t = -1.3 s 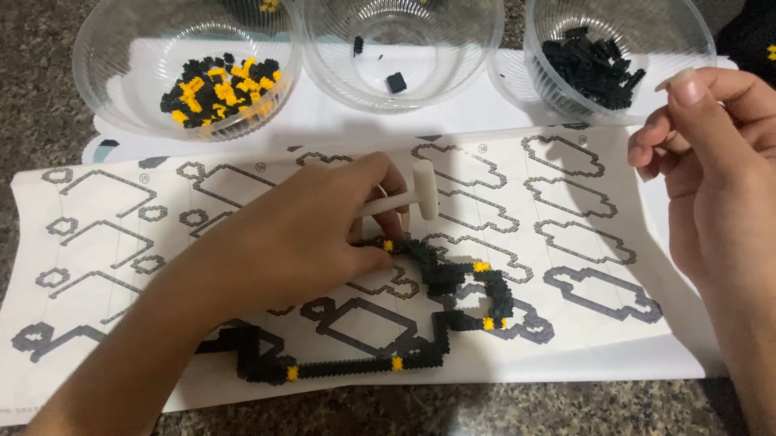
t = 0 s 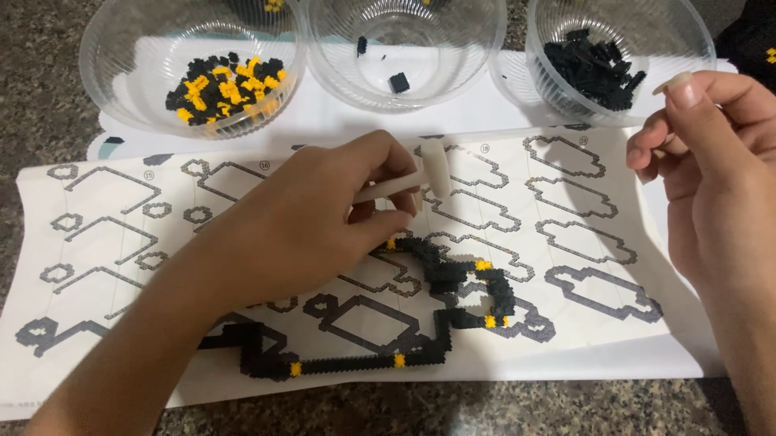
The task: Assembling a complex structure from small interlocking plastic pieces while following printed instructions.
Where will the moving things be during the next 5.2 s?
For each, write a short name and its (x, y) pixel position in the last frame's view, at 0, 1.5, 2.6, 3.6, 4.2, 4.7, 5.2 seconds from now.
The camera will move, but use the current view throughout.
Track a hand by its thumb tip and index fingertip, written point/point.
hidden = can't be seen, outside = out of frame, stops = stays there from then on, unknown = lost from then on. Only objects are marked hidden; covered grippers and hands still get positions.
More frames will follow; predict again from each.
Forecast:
small black brick: hidden hidden (765, 50) (497, 150) (512, 208) (483, 232) (478, 257)
left hand: (405, 213)/(408, 197) (609, 58)/(627, 38) (754, 45)/outside (502, 173)/(508, 135) (517, 218)/(504, 190) (465, 234)/(454, 224) (441, 249)/(442, 243)
right hand: (678, 86)/(673, 101) (614, 128)/(673, 98) (756, 52)/outside (707, 74)/(719, 30) (525, 222)/(527, 202) (495, 253)/(495, 228) (494, 264)/(494, 262)

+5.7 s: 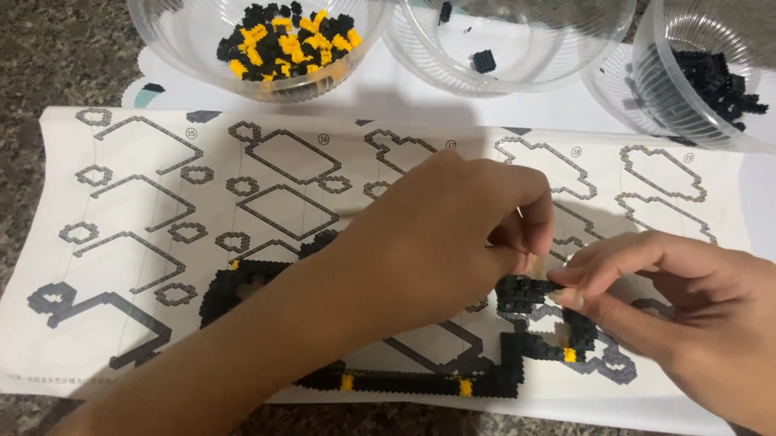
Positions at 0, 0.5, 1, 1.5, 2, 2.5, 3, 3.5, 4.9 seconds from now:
small white plastic mallet: (499, 199) (499, 199) (499, 199) (499, 199) (468, 200) (484, 204) (557, 259) (571, 261) (561, 269)
black and yellow brick frame with two loop handles: (403, 315) (402, 314) (403, 314) (403, 314) (404, 316) (413, 329) (414, 333) (408, 331) (413, 334)
left hand: (504, 245)/(526, 261) (506, 250)/(527, 262) (542, 272)/(545, 261) (534, 274)/(548, 264) (453, 182)/(454, 161) (490, 217)/(486, 195) (581, 281)/(551, 292) (585, 291)/(563, 293) (592, 291)/(546, 301)
right hand: (570, 298)/(585, 304) (574, 300)/(588, 302) (581, 301)/(596, 309) (583, 300)/(596, 308) (569, 320)/(568, 284) (541, 327)/(561, 285) (539, 320)/(574, 265) (535, 320)/(566, 252) (532, 315)/(556, 254)

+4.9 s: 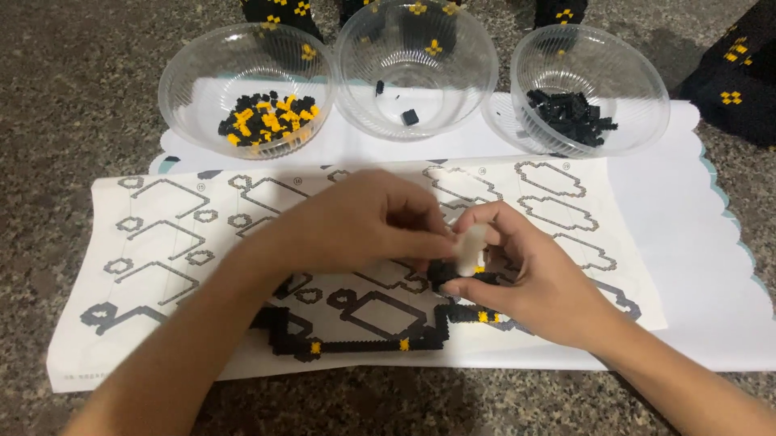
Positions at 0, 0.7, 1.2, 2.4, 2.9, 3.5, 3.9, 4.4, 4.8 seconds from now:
small white plastic mallet: (461, 248) (471, 261) (459, 200) (408, 275) (497, 268) outside outside outside (98, 38)
black and yellow brick frame with two loop handles: (359, 299) (359, 302) (364, 299) (370, 279) stops
left hand: (457, 248)/(435, 261) (452, 266)/(440, 272) (455, 205)/(438, 217) (393, 329)/(417, 283) (519, 263)/(504, 246) outside outside outside (119, 40)/(129, 36)
right hand: (449, 285)/(457, 239) (453, 290)/(455, 243) (460, 290)/(459, 236) (482, 314)/(468, 263) (487, 328)/(467, 253) (606, 171)/(601, 157) (608, 157)/(602, 156) (622, 146)/(621, 123) (573, 130)/(568, 107)

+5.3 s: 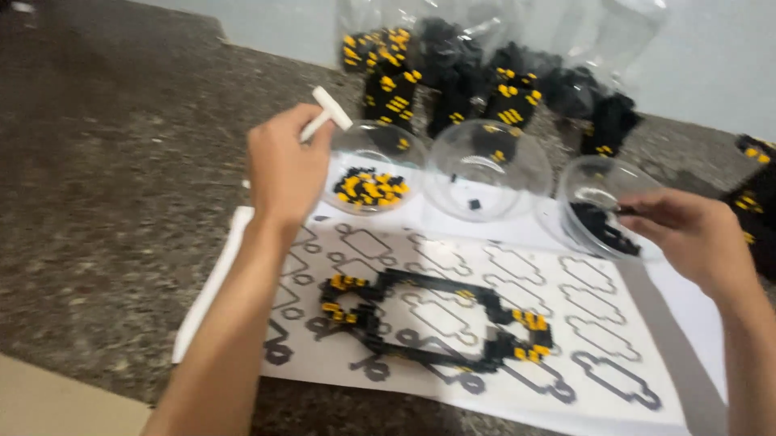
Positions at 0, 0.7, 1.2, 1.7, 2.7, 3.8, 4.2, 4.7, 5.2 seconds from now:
small white plastic mallet: (312, 128) (419, 175) (473, 270) (446, 280) (409, 285) (551, 286) (585, 343) (573, 352) (566, 299)
black and yellow brick frame with two loop handles: (434, 319) (434, 319) (432, 320) (422, 344) (405, 366) (412, 321) stops
small black brick: (624, 211) (581, 274) (539, 334) (515, 343) (566, 350) (534, 354) (521, 366) (502, 385) (479, 407)
left hand: (327, 121)/(334, 120) (435, 184)/(451, 179) (461, 288)/(452, 277) (449, 307)/(422, 294) (428, 322)/(405, 286) (530, 316)/(508, 298) (527, 309)/(507, 297) (515, 301)/(501, 293) (481, 408)/(476, 419)
right hand: (622, 224)/(622, 210) (656, 241)/(669, 231) (548, 352)/(541, 323) (518, 351)/(529, 346) (569, 371)/(569, 340) (549, 362)/(526, 303) (559, 343)/(540, 330) (572, 355)/(547, 314) (590, 311)/(581, 304)

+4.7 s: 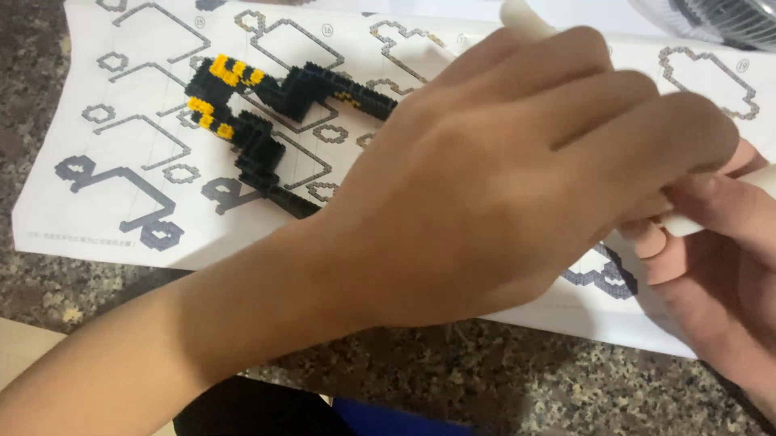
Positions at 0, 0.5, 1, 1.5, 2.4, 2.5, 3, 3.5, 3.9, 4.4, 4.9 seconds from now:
small white plastic mallet: (679, 218) (677, 111) (738, 134) (633, 255) (626, 286) (626, 286) (588, 242) (523, 246) (533, 257) (528, 269) (518, 271)
black and yellow brick frame with two loop handles: (370, 172) (370, 172) (370, 172) (374, 161) (374, 153) (376, 154) (373, 150) (363, 154) (364, 158) stops
small black brick: (517, 279) (463, 326) hidden hidden hidden hidden hidden hidden hidden hidden hidden
left hand: (569, 120)/(541, 101) (469, 325)/(454, 349) (479, 322)/(443, 372) (461, 301)/(423, 356) (433, 295)/(418, 358) (438, 293)/(418, 355) (435, 291)/(421, 349) (425, 290)/(406, 350) (426, 294)/(405, 352) (431, 291)/(406, 358) (422, 290)/(406, 358)
right hand: (667, 221)/(627, 148) (735, 132)/(713, 123) outside (646, 196)/(559, 237) (638, 222)/(568, 279) (643, 224)/(564, 274) (578, 269)/(543, 282) (574, 283)/(533, 268) (576, 295)/(558, 269) (562, 313)/(555, 281) (552, 315)/(543, 287)

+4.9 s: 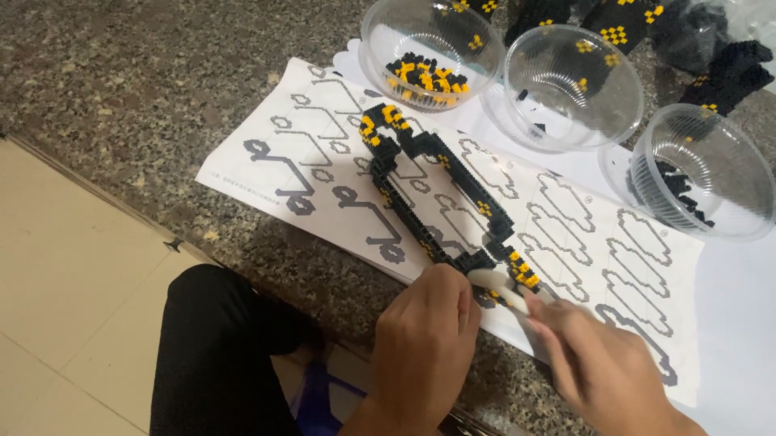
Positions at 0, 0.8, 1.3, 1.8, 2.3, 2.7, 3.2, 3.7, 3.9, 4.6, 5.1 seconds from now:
small white plastic mallet: (519, 303) (520, 298) (523, 294) (525, 293) (554, 289) (649, 230) (587, 246) (569, 210) (569, 210) (569, 210) hidden
black and yellow brick frame with two loop handles: (443, 202) (445, 199) (443, 199) (443, 198) (444, 195) (442, 199) (442, 193) (438, 187) (440, 183) (516, 175) (480, 188)
small black brick: hidden hidden hidden hidden hidden hidden (319, 147) (301, 136) (302, 128) (676, 76) (667, 131)
left hand: (464, 289)/(454, 318) (464, 289)/(456, 318) (459, 289)/(454, 316) (461, 287)/(457, 313) (462, 286)/(457, 312) (470, 291)/(457, 320) (307, 158)/(304, 154) (289, 138)/(306, 122) (289, 132)/(306, 121) (670, 71)/(663, 80) (587, 116)/(622, 121)
right hand: (537, 333)/(534, 315) (546, 329)/(536, 302) (545, 326)/(537, 310) (556, 327)/(546, 309) (570, 329)/(556, 306) (664, 251)/(659, 243) (590, 259)/(591, 232) (466, 293)/(510, 214) (475, 283)/(512, 217) (649, 238)/(571, 243) (637, 247)/(544, 278)

